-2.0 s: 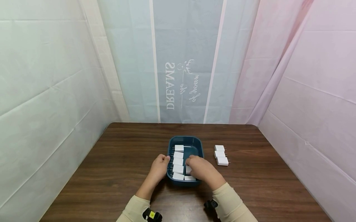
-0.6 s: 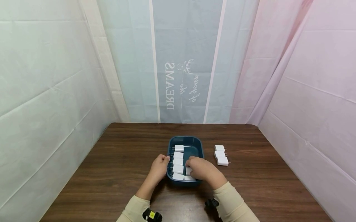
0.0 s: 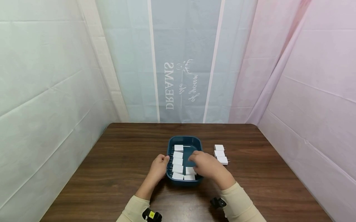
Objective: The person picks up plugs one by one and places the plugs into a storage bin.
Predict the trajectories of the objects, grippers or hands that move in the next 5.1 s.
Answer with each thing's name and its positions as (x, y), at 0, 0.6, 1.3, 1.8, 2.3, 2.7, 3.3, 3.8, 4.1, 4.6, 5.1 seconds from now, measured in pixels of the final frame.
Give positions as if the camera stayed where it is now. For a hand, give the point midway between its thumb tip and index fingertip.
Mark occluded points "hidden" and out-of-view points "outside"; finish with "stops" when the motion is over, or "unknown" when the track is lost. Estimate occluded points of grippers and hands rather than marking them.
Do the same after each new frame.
white plug: (222, 160) (222, 160) (222, 160) (221, 160) (221, 160) (221, 161) (221, 162) (218, 159) (214, 157) (209, 153) (202, 153)
right hand: (194, 166) (204, 163) (220, 160) (224, 160) (224, 161) (223, 162) (223, 163) (222, 161) (218, 159) (212, 154) (204, 154)

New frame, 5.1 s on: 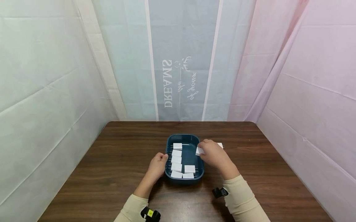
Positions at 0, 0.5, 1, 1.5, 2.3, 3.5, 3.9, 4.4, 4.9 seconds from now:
white plug: (200, 151) (192, 152) (190, 155) (189, 158) (188, 160) stops
right hand: (202, 152) (194, 153) (191, 156) (190, 159) (190, 161) (190, 162) (190, 162) (190, 159) (196, 153)

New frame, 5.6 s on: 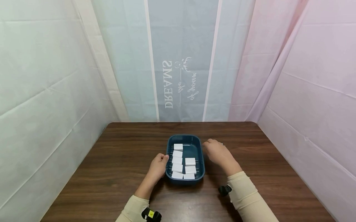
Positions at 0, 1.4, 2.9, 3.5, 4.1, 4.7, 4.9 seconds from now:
white plug: hidden (217, 153) (217, 154) (215, 150) (210, 147) (205, 146) (203, 146)
right hand: (209, 148) (220, 152) (221, 154) (219, 150) (214, 148) (208, 146) (206, 146)

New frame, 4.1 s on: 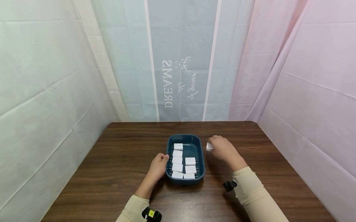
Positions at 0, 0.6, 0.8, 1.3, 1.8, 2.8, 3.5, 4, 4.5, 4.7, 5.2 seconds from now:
white plug: (210, 147) (205, 146) (203, 146) (197, 146) (194, 147) (189, 149) (188, 152) stops
right hand: (214, 147) (208, 146) (206, 145) (199, 146) (195, 147) (191, 149) (191, 152) stops

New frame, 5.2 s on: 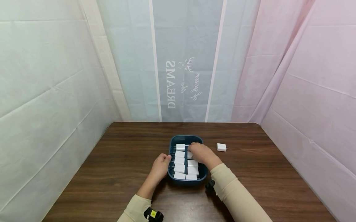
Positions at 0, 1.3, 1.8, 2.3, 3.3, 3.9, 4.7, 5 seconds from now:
right hand: (193, 156) (193, 153) (196, 149) (202, 146) (220, 145) (223, 146) (222, 145) (220, 144)

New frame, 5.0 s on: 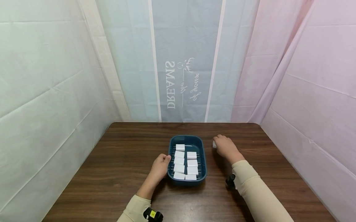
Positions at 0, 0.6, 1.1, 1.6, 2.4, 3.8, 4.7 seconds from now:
white plug: (215, 144) (209, 140) (202, 140) (196, 140) (191, 142) (189, 147) (189, 149)
right hand: (220, 144) (213, 140) (206, 139) (200, 140) (193, 142) (192, 147) (191, 149)

